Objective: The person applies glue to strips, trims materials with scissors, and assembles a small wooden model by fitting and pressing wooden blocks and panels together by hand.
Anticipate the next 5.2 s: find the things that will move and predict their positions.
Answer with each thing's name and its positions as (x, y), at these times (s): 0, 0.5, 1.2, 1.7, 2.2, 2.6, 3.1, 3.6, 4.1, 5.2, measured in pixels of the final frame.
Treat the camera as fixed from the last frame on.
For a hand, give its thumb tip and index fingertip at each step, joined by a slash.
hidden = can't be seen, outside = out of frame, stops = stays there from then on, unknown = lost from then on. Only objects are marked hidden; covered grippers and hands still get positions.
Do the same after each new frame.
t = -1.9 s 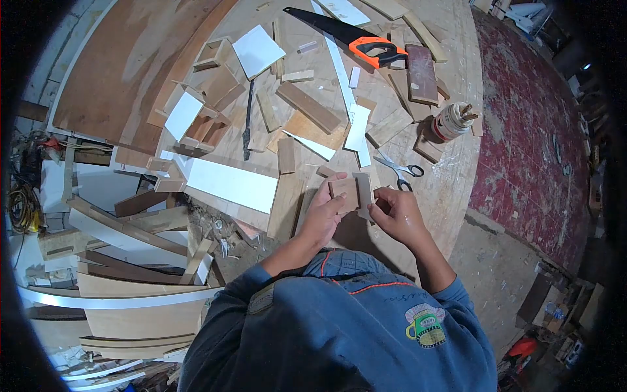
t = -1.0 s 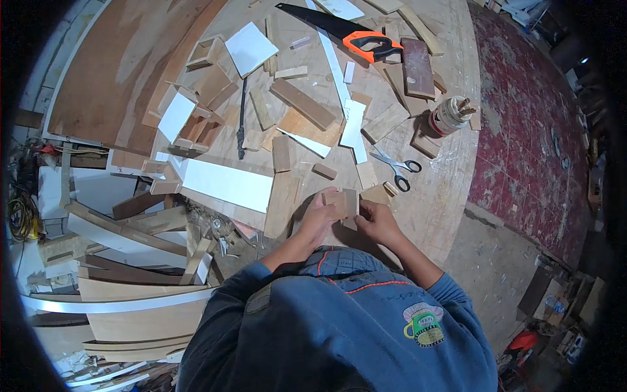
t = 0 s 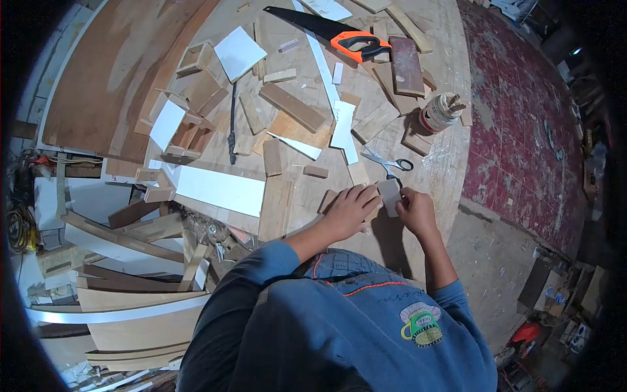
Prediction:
white-faced rectangular panel: (390, 197) (389, 194) (368, 205) (367, 207) (366, 207) (359, 204) (345, 200) (355, 196) (361, 200) (362, 208)
thick tan plywood block: (366, 202) (360, 197) (349, 211) hidden hidden hidden (366, 200) (359, 177) (362, 186) hidden
left hand: (364, 226)/(379, 198) (347, 174)/(367, 184) (357, 195)/(367, 188) (359, 200)/(369, 188) (361, 205)/(368, 189) (357, 203)/(369, 184) (333, 197)/(356, 190) (352, 202)/(353, 180) (356, 210)/(357, 189) (358, 200)/(363, 193)
right hand: (400, 204)/(403, 195) (402, 200)/(398, 191) (373, 237)/(375, 170) (373, 235)/(373, 175) (373, 235)/(370, 177) (368, 244)/(375, 168) (363, 243)/(368, 171) (365, 215)/(365, 171) (369, 210)/(370, 190) (367, 199)/(361, 183)

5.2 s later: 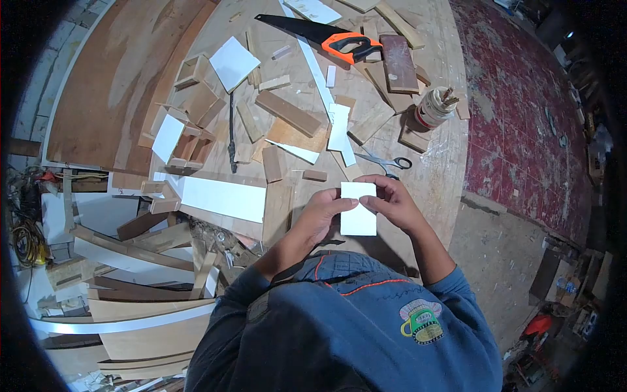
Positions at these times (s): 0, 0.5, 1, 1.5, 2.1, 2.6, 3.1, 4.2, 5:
white-faced rectangular panel: (359, 209) (360, 210) (359, 209) (358, 214) (360, 207) (340, 189) (342, 184) (341, 178) (341, 203)
left hand: (354, 201)/(359, 194) (356, 214)/(359, 196) (357, 212)/(358, 196) (358, 205)/(361, 193) (357, 208)/(358, 191) (329, 178)/(346, 178) (330, 175)/(345, 173) (334, 177)/(329, 153) (331, 195)/(338, 178)
right hand: (363, 200)/(357, 185) (367, 214)/(359, 184) (369, 214)/(360, 189) (365, 212)/(355, 191) (366, 210)/(364, 178) (361, 199)/(359, 167) (344, 201)/(354, 168) (363, 200)/(365, 153) (361, 232)/(356, 177)

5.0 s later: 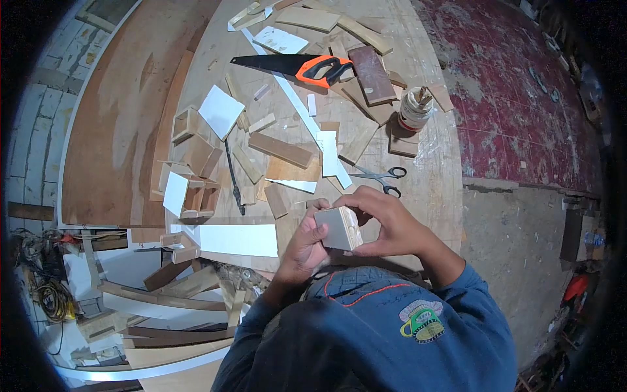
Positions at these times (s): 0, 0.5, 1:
white-faced rectangular panel: (333, 229) (351, 215) (367, 218)
thick tan plywood block: (352, 227) (345, 201) hidden
left hand: (323, 224)/(330, 205) (340, 217)/(334, 197) (355, 199)/(378, 202)
right hand: (355, 253)/(339, 205) (364, 212)/(358, 186) (372, 210)/(361, 200)

